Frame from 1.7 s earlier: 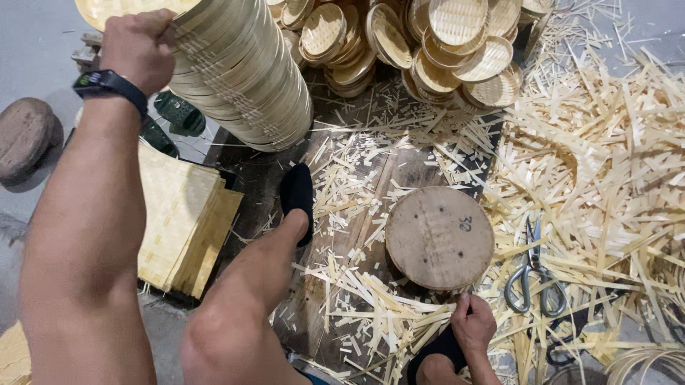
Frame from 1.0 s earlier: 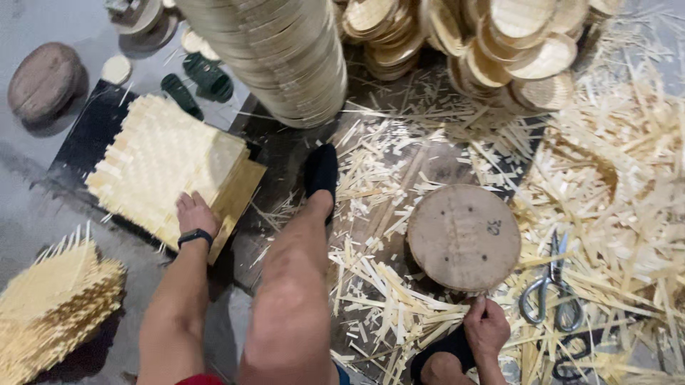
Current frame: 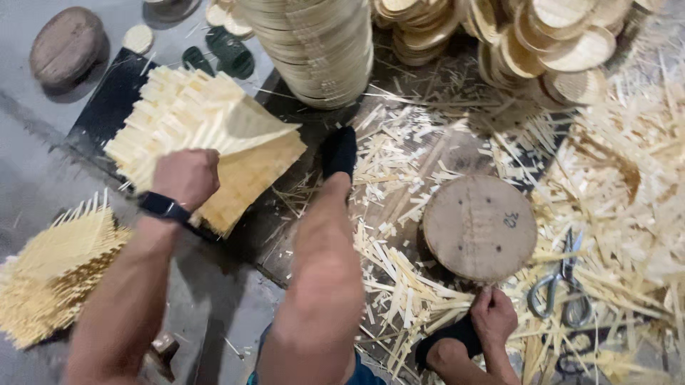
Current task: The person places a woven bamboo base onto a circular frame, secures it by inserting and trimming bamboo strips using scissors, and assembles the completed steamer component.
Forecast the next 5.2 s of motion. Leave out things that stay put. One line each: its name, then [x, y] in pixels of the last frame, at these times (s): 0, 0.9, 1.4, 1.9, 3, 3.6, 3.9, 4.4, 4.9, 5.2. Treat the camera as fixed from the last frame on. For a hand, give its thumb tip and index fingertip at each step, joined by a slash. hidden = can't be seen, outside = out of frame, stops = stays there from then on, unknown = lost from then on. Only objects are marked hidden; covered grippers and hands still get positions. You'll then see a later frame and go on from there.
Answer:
woven bamboo mat: [198, 130] [464, 256] [456, 246] [454, 243] [458, 237] [466, 243] stops
thin bamboo hoop: hidden hidden hidden hidden outside outside outside [585, 254] [556, 274] [528, 294]
left hand: [212, 161]/[212, 168] [421, 228]/[415, 224] [407, 223]/[399, 219] [425, 284]/[455, 264] [425, 289]/[457, 268] [541, 283]/[544, 244] [551, 183]/[577, 198] [476, 175]/[471, 205] [552, 282]/[548, 253] [509, 201]/[506, 230]
right hand: [485, 287]/[486, 297] [506, 301]/[510, 299] [498, 291]/[499, 290] [494, 289]/[498, 289] outside outside outside outside outside/[679, 306] [644, 296]/[682, 286]

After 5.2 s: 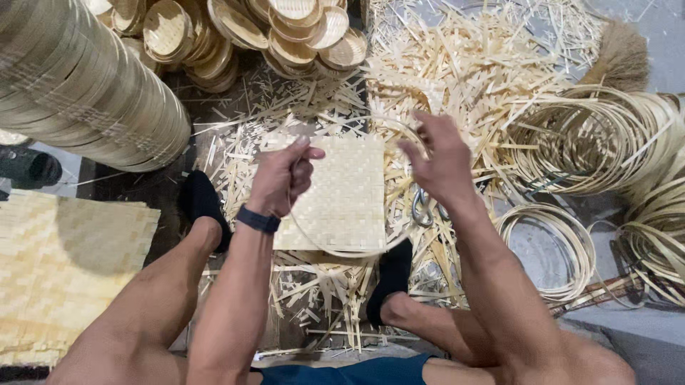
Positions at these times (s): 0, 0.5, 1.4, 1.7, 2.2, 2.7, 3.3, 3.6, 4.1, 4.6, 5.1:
woven bamboo mat: [326, 194] [326, 194] [326, 194] [326, 194] [326, 194] [326, 194] [326, 194] [326, 194] [326, 194] [355, 176] [353, 173]
thin bamboo hoop: [355, 187] [368, 218] [349, 157] [350, 161] [330, 187] [328, 197] [331, 201] [335, 203] [333, 201] [348, 187] [345, 183]
left hand: [299, 134]/[315, 156] [326, 153]/[327, 177] [261, 147]/[286, 156] [269, 152]/[282, 169] [275, 186]/[272, 181] [279, 198]/[273, 196] [282, 205]/[276, 203] [292, 201]/[284, 198] [293, 197]/[288, 198] [338, 139]/[335, 135] [341, 133]/[343, 128]
right hand: [403, 139]/[414, 120] [344, 158]/[377, 161] [433, 137]/[415, 150] [431, 137]/[421, 158] [382, 183]/[385, 178] [376, 196]/[380, 191] [382, 201]/[384, 198] [387, 199]/[387, 198] [387, 195]/[391, 191] [329, 219]/[325, 201] [324, 213]/[323, 204]

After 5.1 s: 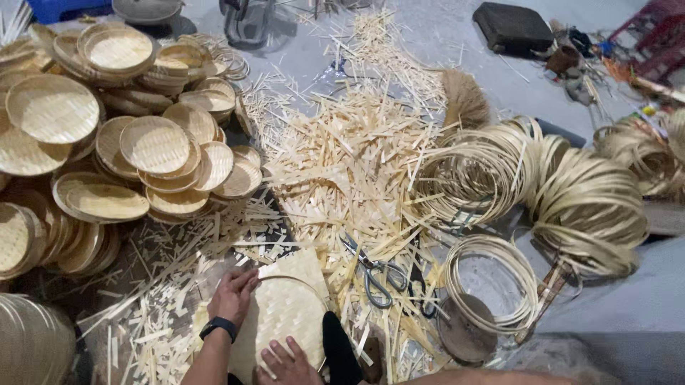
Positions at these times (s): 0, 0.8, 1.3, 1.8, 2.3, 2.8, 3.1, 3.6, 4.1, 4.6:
woven bamboo mat: [280, 315] [281, 323] [278, 328] [272, 337] [277, 338] [272, 339] [264, 358] [256, 361] [270, 368] [250, 384]
thin bamboo hoop: [276, 326] [281, 326] [278, 330] [272, 339] [277, 340] [273, 341] [264, 359] [257, 367] [271, 372] outside
round wooden mold: hidden hidden hidden hidden hidden hidden hidden [254, 361] [270, 369] [250, 383]
metal scissors: [372, 271] [372, 271] [372, 271] [372, 271] [372, 271] [372, 271] [372, 271] [372, 271] [372, 271] [369, 320]
left hand: [253, 279]/[255, 270] [258, 274]/[247, 294] [239, 291]/[235, 298] [226, 305]/[225, 309] [231, 305]/[231, 313] [197, 383]/[186, 382] [199, 374]/[199, 377] outside/[179, 370] [284, 354]/[233, 360] [281, 370]/[209, 374]
right hand: [262, 379]/[258, 370] [286, 271]/[289, 271] [297, 276]/[302, 296] [288, 291]/[299, 283] outside/[259, 378] [372, 304]/[378, 295] [327, 349]/[330, 335] [333, 306]/[319, 312] [356, 325]/[354, 345] [378, 352]/[386, 328]

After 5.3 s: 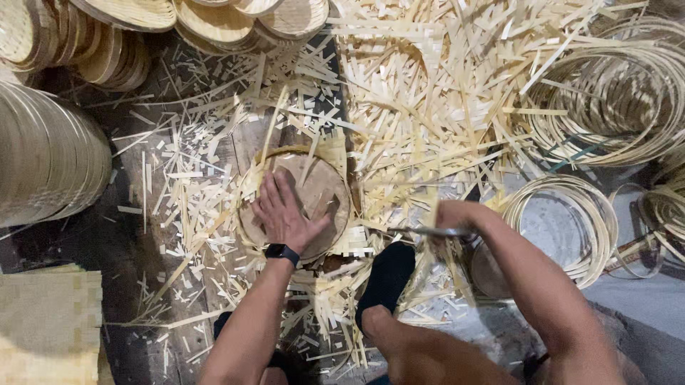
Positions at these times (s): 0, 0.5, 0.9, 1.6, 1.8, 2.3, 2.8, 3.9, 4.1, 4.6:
woven bamboo mat: [296, 203] [294, 206] [301, 199] [301, 204] [300, 203] [305, 207] [304, 208] [307, 215] [303, 216] [299, 215]
thin bamboo hoop: [296, 205] [294, 207] [299, 199] [301, 204] [300, 203] [305, 207] [304, 208] [307, 215] [303, 216] [299, 215]
round wooden mold: [296, 205] [294, 206] [301, 198] [300, 205] [300, 204] [306, 208] [306, 209] [308, 214] [303, 215] [299, 215]
metal scissors: [433, 231] [454, 124] [399, 215] [376, 203] [376, 195] [358, 178] [356, 176] [383, 183] [363, 176] [356, 174]
left hand: [328, 216]/[275, 174] [326, 219]/[266, 183] [335, 210]/[277, 170] [334, 208]/[280, 174] [338, 209]/[281, 174] [315, 212]/[292, 174] [326, 245]/[307, 176] [331, 222]/[305, 198] [342, 197]/[293, 193] [346, 215]/[301, 188]
right hand: [433, 242]/[452, 239] [437, 119]/[443, 136] [395, 230]/[409, 223] [375, 215]/[392, 207] [369, 203]/[387, 190] [377, 187]/[387, 172] [373, 186]/[385, 178] [399, 185]/[405, 180] [384, 183]/[392, 183] [380, 181]/[384, 171]

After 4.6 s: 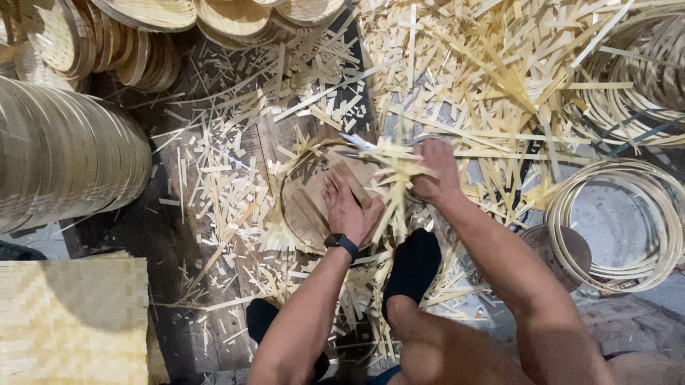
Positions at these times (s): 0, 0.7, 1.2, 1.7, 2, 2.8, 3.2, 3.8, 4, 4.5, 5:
metal scissors: [391, 155] [407, 158] [415, 153] [420, 152] [410, 165] [406, 157] [418, 164] [375, 153] [396, 162] [397, 167] [379, 161]
left hand: [380, 199]/[333, 172] [375, 218]/[351, 172] [371, 222]/[363, 177] [363, 222]/[369, 187] [367, 232]/[373, 204] [364, 170]/[314, 177] [373, 191]/[326, 172] [375, 208]/[338, 170] [373, 221]/[344, 171] [368, 230]/[351, 180] [365, 240]/[356, 182]
right hand: [417, 163]/[421, 152] [433, 167]/[441, 160] [435, 179]/[442, 158] [438, 166]/[437, 151] [425, 178]/[431, 157] [424, 157]/[426, 151] [434, 164]/[436, 156] [405, 169]/[422, 154] [419, 173]/[422, 161] [417, 170]/[423, 164] [419, 164]/[420, 148]

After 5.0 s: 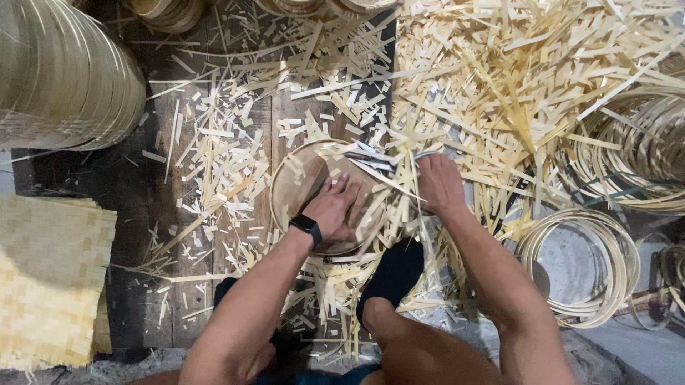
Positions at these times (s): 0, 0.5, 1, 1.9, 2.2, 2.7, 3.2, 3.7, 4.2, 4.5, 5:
woven bamboo mat: [326, 197] [326, 198] [338, 205] [332, 203] [332, 206] [332, 177] [331, 159] [375, 172] [277, 148] [311, 171] [325, 175]
thin bamboo hoop: [326, 197] [326, 198] [338, 205] [332, 203] [332, 206] [332, 177] [331, 159] [375, 172] [277, 148] [311, 171] [325, 175]
round wooden mold: [326, 198] [326, 199] [340, 206] [333, 204] [333, 206] [333, 177] [336, 163] [385, 196] [358, 179] [377, 184] [392, 188]
metal scissors: [391, 164] [447, 161] [467, 167] stops
left hand: [354, 237]/[357, 179] [348, 237]/[360, 188] [353, 148]/[339, 146] [293, 174]/[286, 172] [290, 174]/[281, 171] [293, 206]/[298, 209] [285, 197]/[282, 171] [352, 196]/[349, 170] [191, 110]/[196, 140] [250, 127]/[253, 129] [380, 221]/[376, 190]
right hand: [419, 175]/[423, 160] [452, 158]/[455, 174] [387, 208]/[388, 208] [403, 202]/[403, 200] [389, 201]/[388, 202] [379, 206]/[379, 210] [441, 177]/[437, 174] [381, 200]/[374, 180] [379, 205]/[366, 187] [399, 203]/[377, 194] [386, 232]/[389, 235]

